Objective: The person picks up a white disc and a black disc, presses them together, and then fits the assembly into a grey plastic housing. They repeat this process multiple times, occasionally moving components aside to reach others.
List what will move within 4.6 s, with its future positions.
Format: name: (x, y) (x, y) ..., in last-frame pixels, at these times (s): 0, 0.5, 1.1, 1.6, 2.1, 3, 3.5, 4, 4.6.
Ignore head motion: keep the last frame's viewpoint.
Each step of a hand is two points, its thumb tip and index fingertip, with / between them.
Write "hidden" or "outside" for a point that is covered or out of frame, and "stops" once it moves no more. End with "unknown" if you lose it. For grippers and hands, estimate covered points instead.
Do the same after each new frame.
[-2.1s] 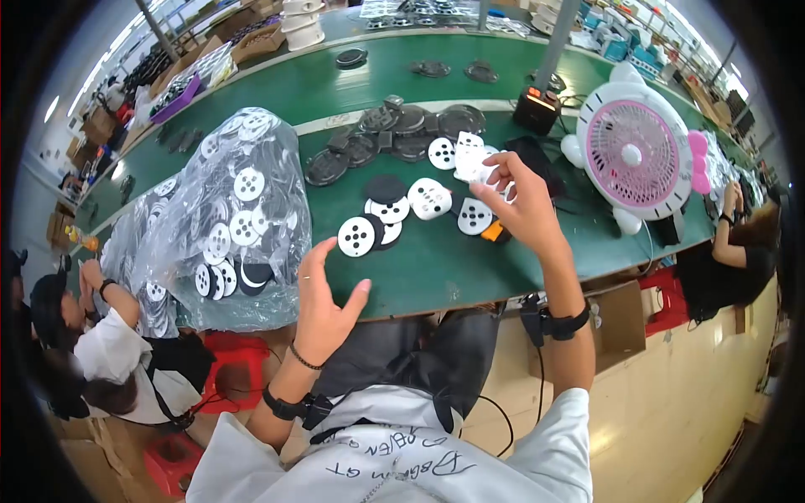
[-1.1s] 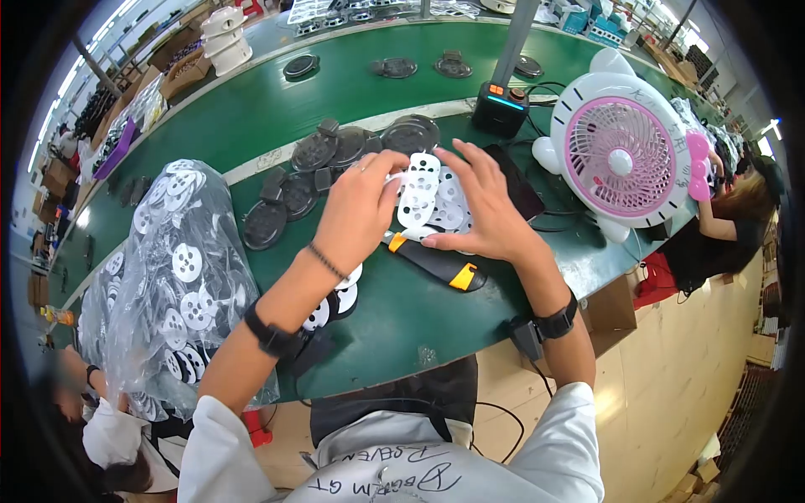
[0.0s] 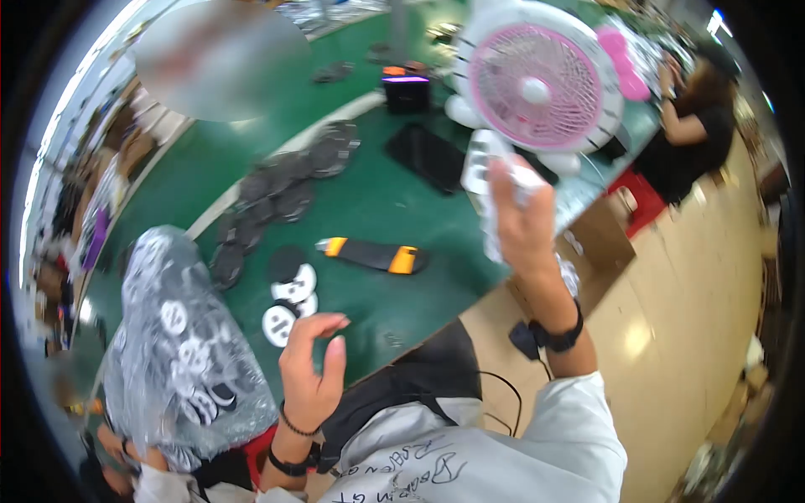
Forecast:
bunch of white backing papers: (493, 186) (573, 276) (565, 280) hidden hidden hidden hidden hidden hidden
white perforated backing disc: (279, 326) (279, 326) (279, 326) (277, 325) (254, 283) (263, 283) stops
left hand: (337, 337)/(336, 319) (381, 328)/(373, 318) (367, 342)/(367, 324) (286, 346)/(247, 310) (252, 305)/(226, 259) (250, 296)/(235, 259) (254, 292)/(239, 262) (250, 286)/(243, 263) (254, 288)/(249, 263)
right hand: (492, 175)/(486, 181) (591, 265)/(599, 277) (597, 263)/(599, 268) (377, 309)/(382, 286) (254, 286)/(257, 253) (265, 279)/(255, 257) (269, 288)/(251, 265) stops

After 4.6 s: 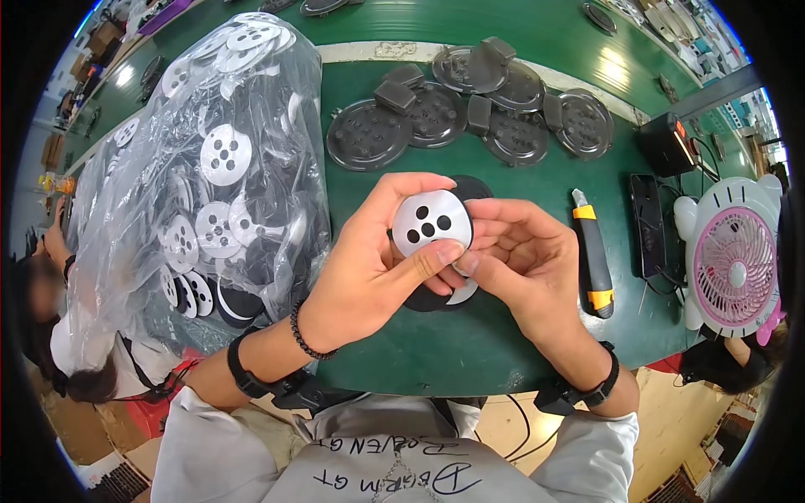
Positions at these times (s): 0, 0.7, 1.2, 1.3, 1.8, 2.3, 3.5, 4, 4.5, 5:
black round adhesive pad: (431, 228) (473, 240) (526, 196) (526, 194) (563, 193) (506, 264) (483, 279) (503, 270) (510, 273) (489, 251)
white perforated backing disc: (431, 228) (462, 243) (353, 237) (364, 259) stops
grey translucent plastic housing: (369, 135) (369, 135) (369, 135) (369, 135) (356, 111) (445, 178) (479, 179) (508, 229) (513, 240) (485, 226)
left hand: (455, 244)/(446, 182) (440, 254)/(452, 218) (355, 201)/(366, 160) (366, 196)/(368, 144) (336, 133)/(350, 69) (396, 178)/(396, 125) (409, 224)/(415, 160) (429, 247)/(451, 213) (432, 253)/(453, 230) (433, 262)/(428, 227)
right hand: (467, 260)/(464, 206) (480, 265)/(494, 236) (550, 232)/(560, 200) (555, 219)/(572, 193) (571, 220)/(595, 187) (523, 280)/(536, 258) (510, 295)/(518, 290) (519, 288)/(534, 284) (518, 292)/(536, 286) (519, 266)/(533, 237)

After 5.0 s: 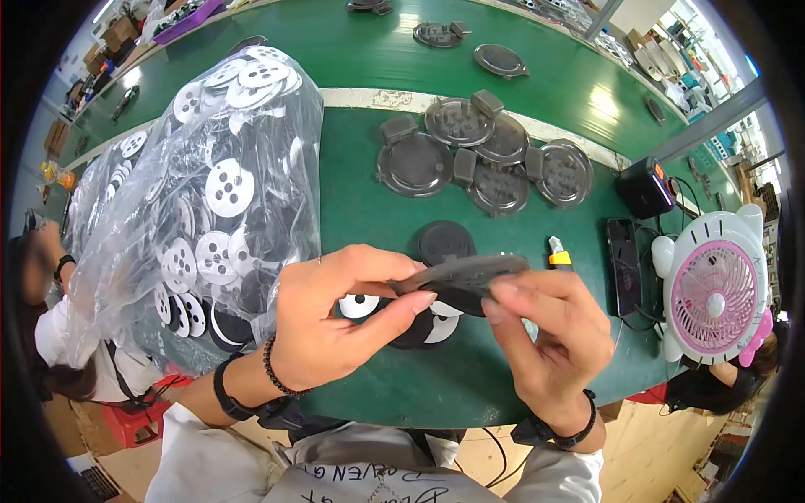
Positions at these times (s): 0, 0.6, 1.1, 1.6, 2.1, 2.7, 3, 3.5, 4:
black round adhesive pad: (463, 297) (466, 279) (468, 278) (454, 285) (456, 282) (463, 305) (467, 296) (482, 299) (488, 302)
grey translucent plastic housing: (463, 273) (463, 265) (464, 268) (451, 277) (460, 281) (459, 300) (460, 291) (474, 294) (483, 298)
left hand: (414, 304)/(410, 275) (421, 296)/(404, 257) (426, 303)/(409, 259) (426, 301)/(405, 261) (433, 299)/(412, 250) (429, 307)/(407, 245) (420, 296)/(400, 234) (424, 291)/(410, 240) (428, 289)/(420, 240)
right hand: (490, 310)/(500, 286) (501, 295)/(529, 276) (503, 287)/(536, 275) (491, 294)/(526, 274) (485, 286)/(495, 250) (615, 294)/(664, 269) (628, 279)/(660, 277) (643, 289)/(650, 282) (643, 292)/(659, 280)

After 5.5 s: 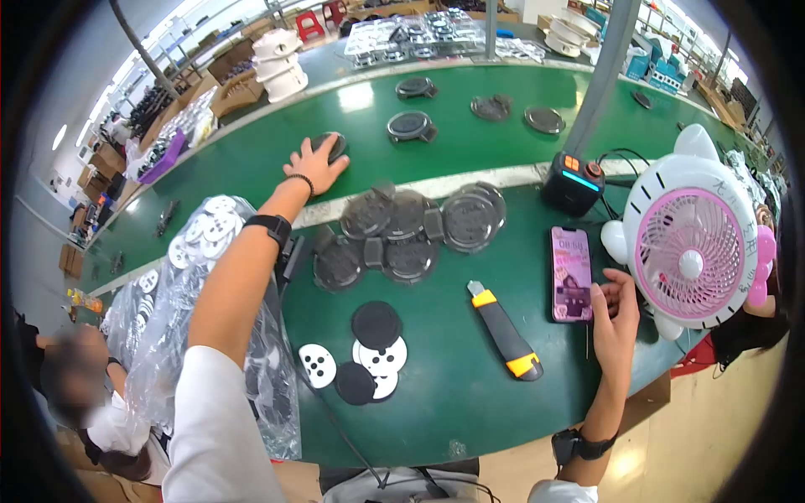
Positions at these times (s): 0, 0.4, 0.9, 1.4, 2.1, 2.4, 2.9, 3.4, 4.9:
white perforated backing disc: (317, 365) (317, 365) (317, 365) (312, 358) (290, 325) stops
grey translucent plastic housing: (330, 146) (318, 148) (304, 238) stops
black round adhesive pad: (355, 384) (355, 384) (355, 384) (355, 384) (364, 342) (349, 343) (345, 354) stops
white perforated backing disc: hidden hidden hidden hidden (321, 362) (306, 353) stops
left hand: (347, 164)/(331, 137) (327, 157)/(318, 142) (308, 223)/(302, 203) (308, 381)/(313, 345) (330, 357)/(330, 321) (323, 356)/(317, 307) (331, 361)/(331, 323) stops
right hand: (596, 288)/(606, 274) (595, 290)/(605, 275) (598, 289)/(606, 275) (447, 356)/(456, 328) (360, 341)/(354, 330) (355, 356)/(352, 329) (356, 368)/(343, 335) stops

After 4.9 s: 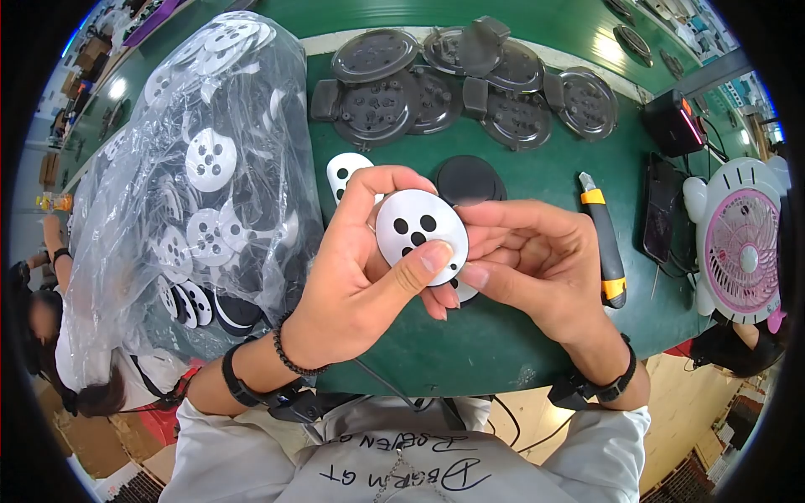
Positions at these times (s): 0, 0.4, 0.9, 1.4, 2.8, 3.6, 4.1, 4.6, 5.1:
grey translucent plastic housing: (375, 54) (375, 54) (375, 54) (375, 54) (459, 79) (430, 152) (489, 197) (519, 229) (522, 231)
black round adhesive pad: (421, 236) (434, 244) (454, 241) (467, 219) (598, 236) (486, 300) (500, 271) (505, 267) (515, 269)
white perforated backing disc: (421, 235) (429, 240) (443, 237) (386, 170) (367, 175) stops
left hand: (443, 240)/(423, 181) (453, 262)/(441, 202) (457, 287)/(445, 216) (352, 176)/(352, 162) (448, 69)/outside (401, 191)/(391, 109) (401, 222)/(430, 160) (401, 243)/(456, 198) (402, 244)/(445, 219)
right hand: (475, 273)/(460, 208) (469, 264)/(466, 207) (474, 258)/(495, 215) (519, 249)/(504, 215) (605, 256)/(642, 227) (522, 304)/(551, 265) (525, 290)/(538, 288) (516, 294)/(545, 285) (518, 286)/(538, 273)

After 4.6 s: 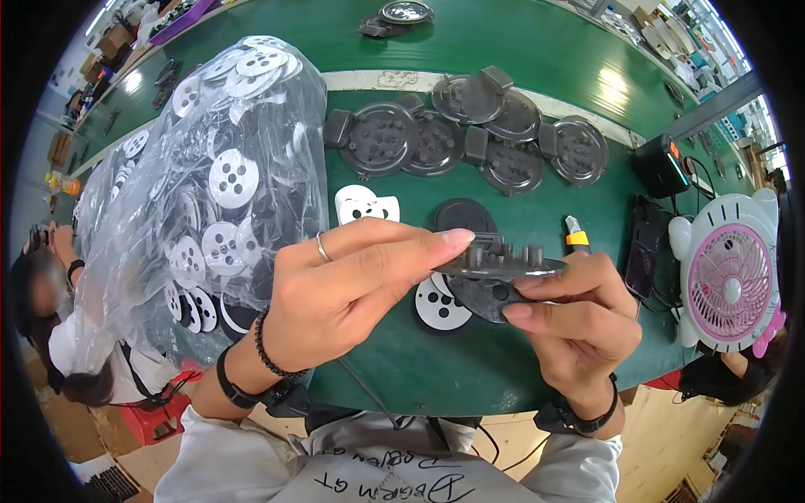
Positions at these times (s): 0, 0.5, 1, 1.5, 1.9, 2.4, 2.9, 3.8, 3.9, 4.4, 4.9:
grey translucent plastic housing: (498, 265) (500, 266) (481, 261) (484, 250) (494, 256) (498, 256) (517, 290) outside stops
black round adhesive pad: (488, 296) (496, 295) (482, 281) (488, 266) (497, 268) (498, 266) (519, 293) outside stops
grey translucent plastic housing: (406, 11) (406, 11) (406, 11) (406, 11) (406, 11) (406, 11) (406, 11) (538, 36) (538, 40) (581, 140) (598, 154)
left hand: (404, 272)/(451, 238) (404, 273)/(442, 255) (427, 287)/(432, 260) (436, 281)/(435, 254) (439, 286)/(437, 262) (439, 276)/(439, 257) (483, 239)/(469, 214) (538, 62)/(539, 32) (537, 60)/(540, 37) (568, 162)/(581, 127) unknown
right hand: (497, 319)/(520, 312) (499, 313)/(514, 301) (501, 296)/(509, 280) (522, 271)/(552, 228) (525, 269)/(559, 246) (527, 243)/(553, 209) (530, 258)/(525, 230) (616, 202)/(618, 186) (624, 198)/(624, 185) (652, 188)/(642, 185) (477, 294)/(496, 232)

